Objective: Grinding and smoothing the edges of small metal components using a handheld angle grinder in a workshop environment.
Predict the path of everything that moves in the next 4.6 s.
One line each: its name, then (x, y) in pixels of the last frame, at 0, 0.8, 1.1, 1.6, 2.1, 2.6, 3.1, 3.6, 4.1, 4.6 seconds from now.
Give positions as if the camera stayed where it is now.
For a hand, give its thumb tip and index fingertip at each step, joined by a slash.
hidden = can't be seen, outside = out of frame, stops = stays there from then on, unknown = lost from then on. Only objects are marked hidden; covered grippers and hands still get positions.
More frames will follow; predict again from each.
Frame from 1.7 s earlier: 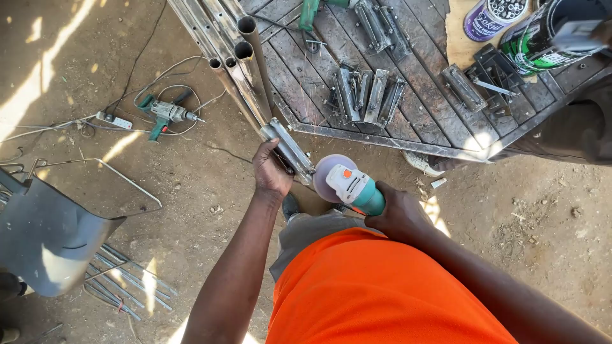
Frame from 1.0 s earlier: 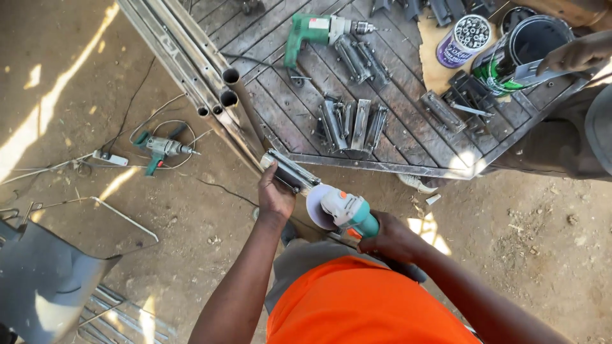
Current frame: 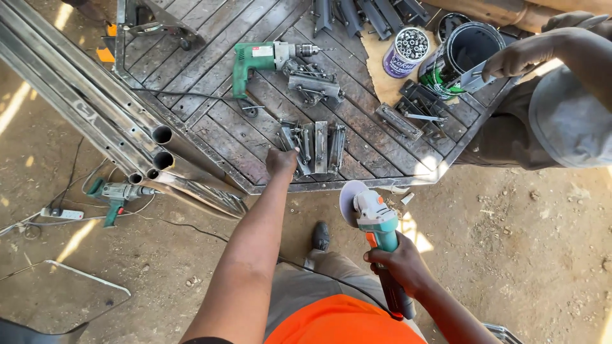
teal and white angle grinder: (376, 220) (319, 229) (265, 263) (242, 281) (227, 285) (221, 284) (224, 277) (229, 296) (238, 292) (233, 297)
steel bracket with bolts: (292, 148) (234, 262) (230, 284) (204, 310) (191, 322) (202, 282) (188, 292) (178, 279) (138, 285) (142, 277)
left hand: (298, 150)/(285, 156) (240, 240)/(241, 239) (219, 264)/(223, 259) (201, 286)/(206, 285) (191, 292)/(195, 293) (185, 263)/(195, 260) (159, 275)/(179, 259) (153, 259)/(169, 243) (140, 263)/(140, 267) (139, 260)/(142, 262)
right hand: (365, 257)/(375, 245) (317, 273)/(329, 250) (275, 299)/(285, 266) (256, 314)/(264, 281) (241, 320)/(252, 285) (236, 320)/(248, 286) (240, 315)/(251, 282) (245, 329)/(253, 295) (253, 329)/(264, 294) (248, 334)/(259, 298)

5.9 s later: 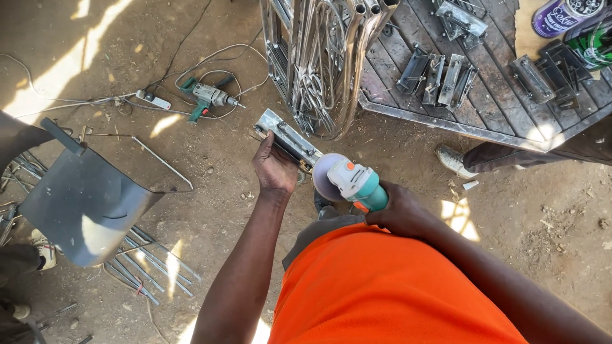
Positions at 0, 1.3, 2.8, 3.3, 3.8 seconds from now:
teal and white angle grinder: (355, 183) (351, 186) (356, 163) (349, 164) (352, 132)
steel bracket with bolts: (288, 140) (291, 134) (302, 158) (302, 156) (309, 172)
left hand: (268, 133)/(277, 124) (265, 133)/(278, 120) (281, 139)/(282, 134) (285, 136)/(285, 132) (306, 145)/(308, 143)
right hand: (370, 219)/(369, 197) (366, 223)/(365, 200) (359, 199)/(374, 172) (353, 197)/(367, 168) (357, 166)/(373, 140)

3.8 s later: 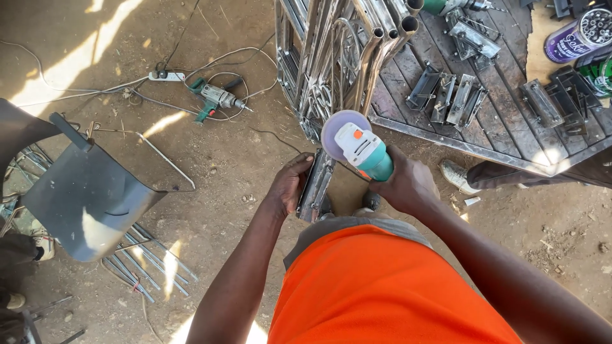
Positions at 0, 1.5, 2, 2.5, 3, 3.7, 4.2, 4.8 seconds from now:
teal and white angle grinder: (361, 150) (345, 181) (345, 184) (347, 189) (344, 183) (341, 181) (338, 186) (362, 174)
steel bracket with bolts: (316, 186) (295, 146) (295, 153) (291, 154) (303, 187) (305, 190) (305, 189) (294, 167)
left hand: (314, 159)/(317, 157) (279, 159)/(277, 144) (282, 166)/(280, 158) (281, 160)/(280, 154) (292, 171)/(290, 171) (295, 171)/(293, 171) (292, 168)/(291, 169) (271, 153)/(274, 156)
right hand: (365, 185)/(381, 159) (351, 223)/(351, 208) (348, 229)/(348, 208) (353, 229)/(357, 207) (353, 217)/(367, 191) (353, 213)/(364, 190) (352, 217)/(362, 193) (361, 210)/(380, 188)

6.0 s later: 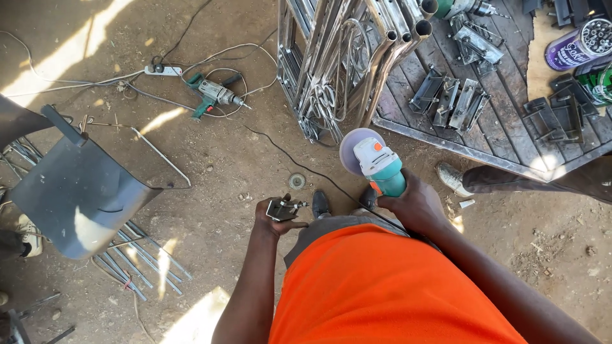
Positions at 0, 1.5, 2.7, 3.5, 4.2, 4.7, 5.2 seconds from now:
teal and white angle grinder: (379, 165) (371, 170) (382, 164) (391, 155) (404, 143) (355, 163) (338, 160)
steel bracket with bolts: (283, 209) (314, 158) (320, 172) (341, 169) (332, 156) (314, 119) (312, 124)
left hand: (279, 201)/(288, 195) (297, 137)/(310, 142) (307, 152)/(319, 154) (330, 144)/(341, 154) (314, 139)/(329, 139) (305, 133)/(326, 130) (306, 148)/(313, 136)
right hand: (379, 201)/(392, 180) (372, 204)/(389, 177) (377, 200)/(399, 177) (395, 190)/(413, 167) (405, 181)/(413, 165) (362, 203)/(363, 185) (341, 203)/(341, 192)

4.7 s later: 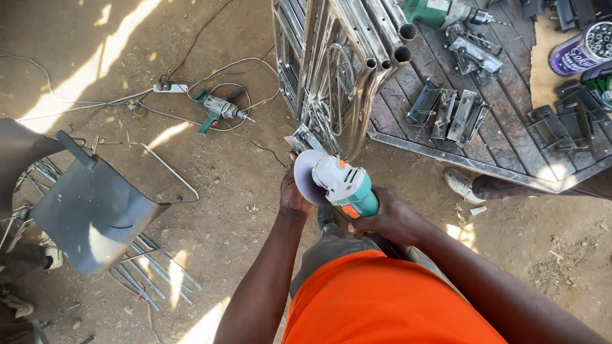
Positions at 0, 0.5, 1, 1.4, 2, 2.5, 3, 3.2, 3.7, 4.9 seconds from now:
teal and white angle grinder: (345, 187) (327, 185) (330, 193) (358, 196) (394, 184) (436, 173) (508, 171) (509, 174) (503, 180) (423, 177)
steel bracket with bolts: (305, 142) (305, 145) (295, 152) (306, 156) (332, 168) (356, 180) (415, 84) (442, 47) stops
dark steel bracket with bolts: (424, 102) (424, 102) (424, 102) (424, 102) (424, 102) (424, 102) (424, 102) (424, 102) (425, 90) (354, 192)
left hand: (297, 156)/(317, 153) (299, 170)/(306, 157) (295, 174)/(293, 160) (295, 161)/(303, 152) (336, 159)/(344, 154) (357, 159)/(356, 162) (440, 65)/(417, 69) (436, 64)/(433, 65) (420, 114)/(418, 80) (350, 169)/(354, 168)
right hand: (351, 229)/(354, 209) (330, 229)/(331, 216) (334, 239)/(335, 222) (366, 240)/(370, 218) (400, 224)/(402, 202) (430, 212)/(433, 199) (485, 198)/(486, 194) (486, 199)/(493, 194) (484, 203)/(489, 200) (420, 213)/(436, 197)

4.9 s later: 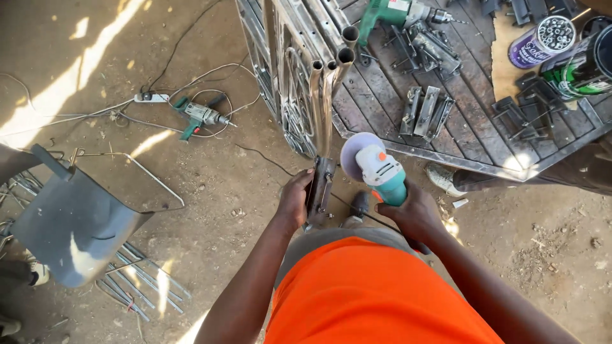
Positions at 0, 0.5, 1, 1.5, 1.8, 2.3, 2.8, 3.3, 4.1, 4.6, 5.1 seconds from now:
teal and white angle grinder: (381, 172) (336, 192) (321, 194) (325, 191) (323, 191) (330, 188) (327, 203) (331, 197) (319, 201) (317, 202) (313, 203)
dark steel bracket with bolts: (320, 190) (280, 213) (278, 220) (280, 217) (283, 216) (286, 208) (286, 186) (269, 170) (255, 171) stops
left hand: (315, 168)/(321, 168) (274, 190)/(280, 195) (274, 197)/(281, 200) (275, 195)/(281, 197) (280, 193)/(286, 196) (277, 186)/(284, 186) (272, 170)/(281, 166) (249, 166)/(259, 158) (232, 182)/(237, 163) stops
right hand: (379, 207)/(394, 191) (338, 227)/(352, 201) (327, 229)/(340, 205) (329, 227)/(343, 205) (326, 225)/(343, 201) (335, 222)/(350, 196) (342, 235)/(347, 206) (339, 230)/(351, 202) (331, 237)/(335, 204) (330, 238)/(333, 203) (327, 236)/(328, 208)

